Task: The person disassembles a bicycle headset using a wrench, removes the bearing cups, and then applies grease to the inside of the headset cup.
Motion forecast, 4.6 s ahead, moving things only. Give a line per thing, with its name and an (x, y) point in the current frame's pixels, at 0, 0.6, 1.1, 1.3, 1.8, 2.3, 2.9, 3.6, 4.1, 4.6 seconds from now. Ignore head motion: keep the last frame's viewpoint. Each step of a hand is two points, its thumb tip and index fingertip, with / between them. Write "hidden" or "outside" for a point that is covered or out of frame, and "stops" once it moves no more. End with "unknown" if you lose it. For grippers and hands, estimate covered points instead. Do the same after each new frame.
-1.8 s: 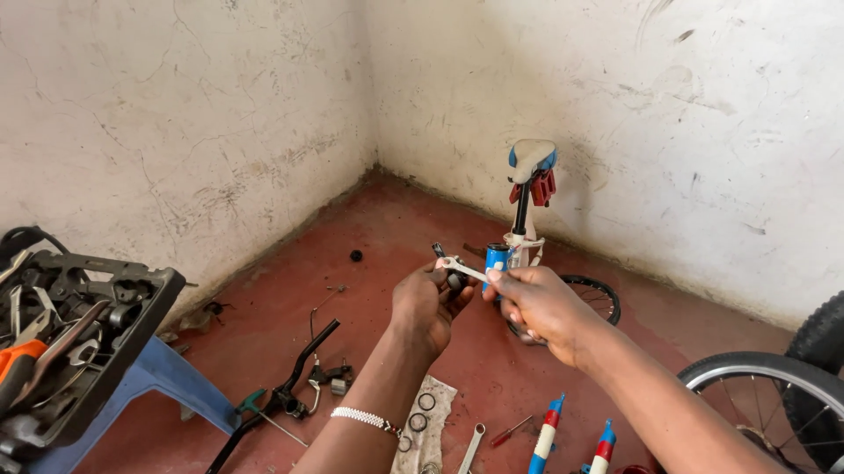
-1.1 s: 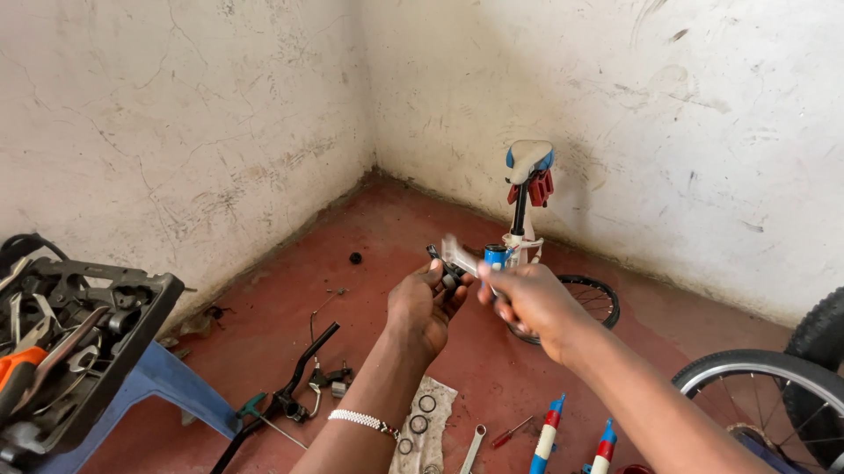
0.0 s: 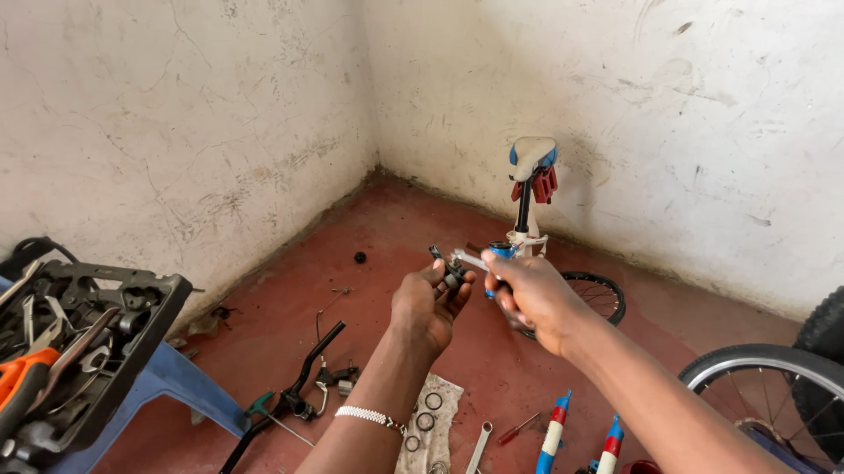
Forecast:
small silver wrench: (480, 263) (472, 265) (501, 231) (486, 265) (508, 254) (509, 254) (519, 255) (518, 255) (501, 264) (507, 258)
small black brake part: (450, 270) (450, 275) (452, 269) (452, 270) (454, 268) (470, 264) (488, 263) (477, 251) (482, 255) (490, 258)
left hand: (434, 266)/(444, 264) (436, 269)/(444, 267) (437, 267)/(447, 261) (436, 269)/(447, 263) (439, 268)/(452, 262) (451, 263)/(465, 258) (470, 252)/(480, 253) (458, 245)/(468, 245) (468, 252)/(469, 240) (473, 254)/(477, 243)
right hand: (492, 251)/(493, 289) (488, 247)/(485, 288) (509, 236)/(493, 245) (500, 261)/(497, 282) (513, 263)/(509, 255) (479, 271)/(479, 254) (502, 267)/(498, 261) (489, 260)/(497, 267) (513, 241)/(503, 268) (512, 256)/(508, 258)

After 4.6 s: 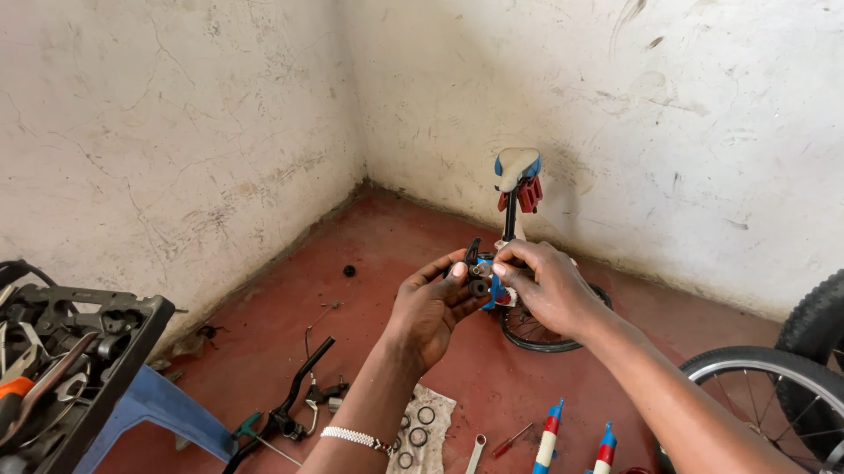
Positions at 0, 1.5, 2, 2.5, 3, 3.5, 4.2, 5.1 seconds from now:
small silver wrench: (493, 269) (501, 266) (505, 278) (506, 288) (488, 281) (480, 279) (491, 288) (491, 283)
small black brake part: (476, 269) (481, 266) (488, 282) (488, 296) (475, 278) (468, 277) (478, 291) (465, 291)
left hand: (459, 266)/(463, 254) (462, 265)/(469, 255) (473, 276)/(479, 266) (476, 283)/(484, 275) (462, 274)/(466, 260) (455, 272)/(457, 260) (472, 282)/(476, 269) (465, 270)/(467, 258)
right hand: (498, 267)/(493, 268) (504, 255)/(497, 257) (505, 267)/(499, 271) (500, 276)/(499, 276) (497, 280)/(493, 283) (487, 274)/(486, 279) (497, 281)/(496, 286) (492, 278)/(494, 277)

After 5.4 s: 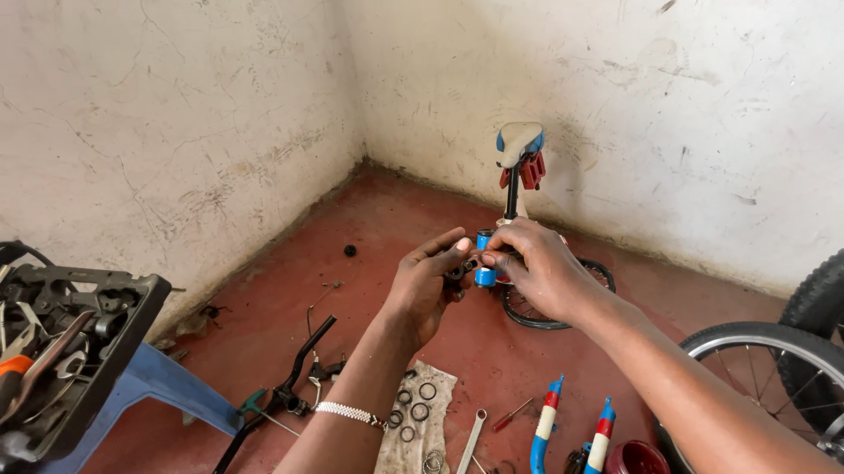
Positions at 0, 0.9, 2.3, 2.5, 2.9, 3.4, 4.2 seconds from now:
small silver wrench: (483, 261) (469, 284) (453, 280) (454, 275) (503, 240) (519, 235) (501, 237)
small black brake part: (460, 267) (450, 279) (441, 259) (440, 256) (456, 239) (478, 240) (472, 236)
left hand: (464, 242)/(460, 234) (463, 250)/(463, 273) (424, 228)/(435, 237) (419, 226)/(431, 234) (433, 235)/(443, 218) (475, 257)/(451, 228) (469, 236)/(464, 224)
right hand: (490, 255)/(490, 256) (471, 294)/(461, 269) (440, 276)/(462, 285) (442, 273)/(465, 280) (480, 251)/(493, 245) (495, 241)/(498, 231) (480, 240)/(483, 237)

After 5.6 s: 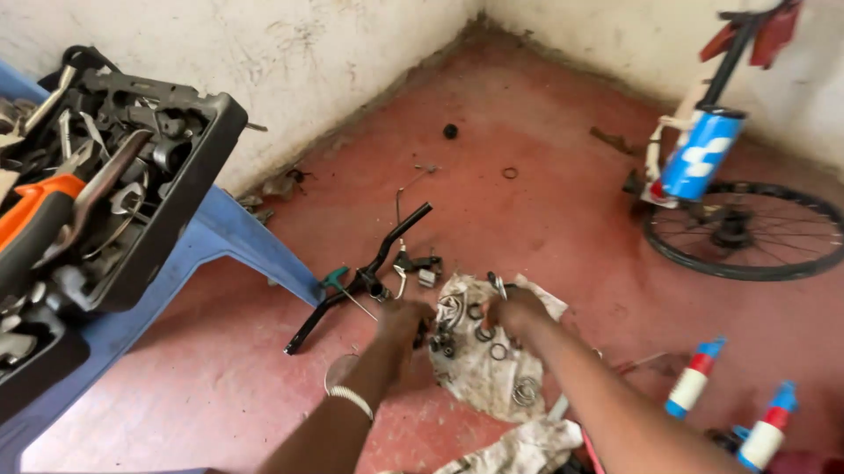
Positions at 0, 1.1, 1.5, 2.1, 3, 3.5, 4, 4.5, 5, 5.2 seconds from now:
small silver wrench: (500, 288) (488, 332) (485, 334) (365, 389) stops
small black brake part: (425, 332) (472, 321) (480, 319) (371, 380) stops
jar of red grease: (671, 430) (671, 430) (671, 430) (671, 430) (606, 422) (522, 343) (492, 315) (478, 319) stops
left hand: (429, 307)/(425, 311) (455, 334)/(449, 316) (457, 341)/(443, 313) (494, 342)/(506, 331) (505, 409)/(506, 407) (511, 362)/(499, 324) (506, 341)/(485, 304) (487, 342)/(464, 302) stops
right hand: (484, 304)/(482, 310) (475, 335)/(471, 327) (478, 345)/(482, 333) (526, 345)/(525, 336) (603, 425)/(596, 399) (508, 350)/(516, 324) (479, 323)/(495, 283) (480, 342)/(483, 318) (490, 351)/(488, 331) (491, 351)/(492, 331)

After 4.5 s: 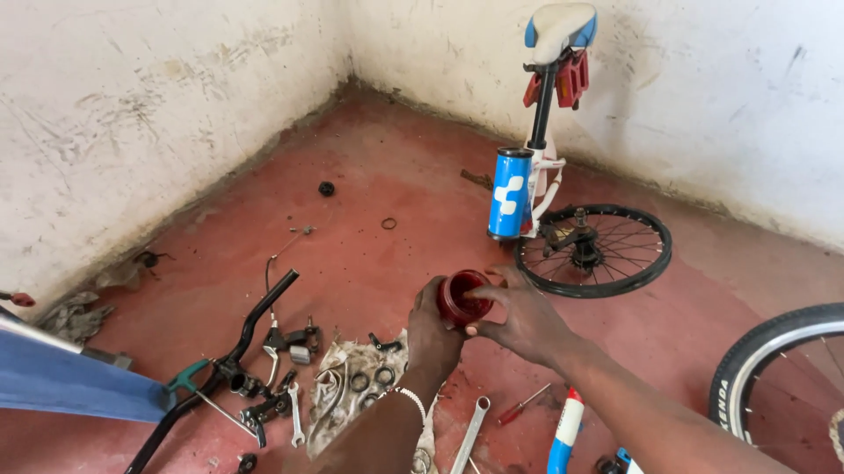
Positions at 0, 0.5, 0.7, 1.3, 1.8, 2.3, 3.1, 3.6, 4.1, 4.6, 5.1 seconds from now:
jar of red grease: (464, 298) (466, 302) (466, 301) (483, 305) (538, 333) (564, 330) stops
white and blue bicycle frame with saddle: (534, 162) (534, 162) (534, 162) (534, 162) (534, 162) (543, 146) (545, 152) (569, 158) stops
left hand: (479, 329)/(447, 279) (470, 337)/(449, 279) (473, 334)/(451, 277) (488, 347)/(465, 288) (482, 308)/(485, 294) (534, 198)/(521, 169) (542, 261)/(539, 224) (561, 261)/(555, 220) (555, 258)/(556, 232) (551, 251)/(555, 221) (564, 244)/(555, 221)
right hand: (469, 329)/(472, 298) (482, 340)/(479, 314) (484, 339)/(484, 315) (495, 340)/(493, 304) (525, 345)/(535, 306) (557, 287)/(568, 265) (548, 218)/(534, 218) (569, 225)/(561, 227) (579, 223)/(570, 225) (568, 222)/(557, 230) (583, 232)/(555, 226)

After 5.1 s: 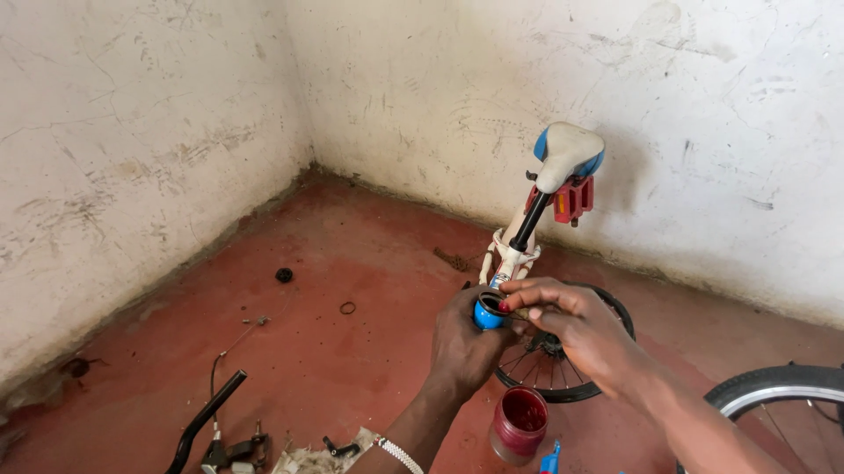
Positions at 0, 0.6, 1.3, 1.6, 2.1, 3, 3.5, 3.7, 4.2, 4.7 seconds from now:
left hand: (519, 332)/(509, 308) (505, 337)/(491, 291) (509, 348)/(493, 294) (511, 352)/(493, 297) (505, 348)/(491, 295) (505, 340)/(491, 292) (514, 344)/(493, 296) (512, 345)/(490, 292) (504, 339)/(489, 290) (508, 331)/(491, 290)
right hand: (535, 318)/(510, 313) (525, 345)/(506, 312) (503, 353)/(492, 318) (488, 357)/(488, 314) (503, 355)/(486, 319) (506, 346)/(486, 317) (543, 360)/(510, 317) (533, 347)/(516, 316) (513, 341)/(491, 317) (499, 339)/(484, 314)

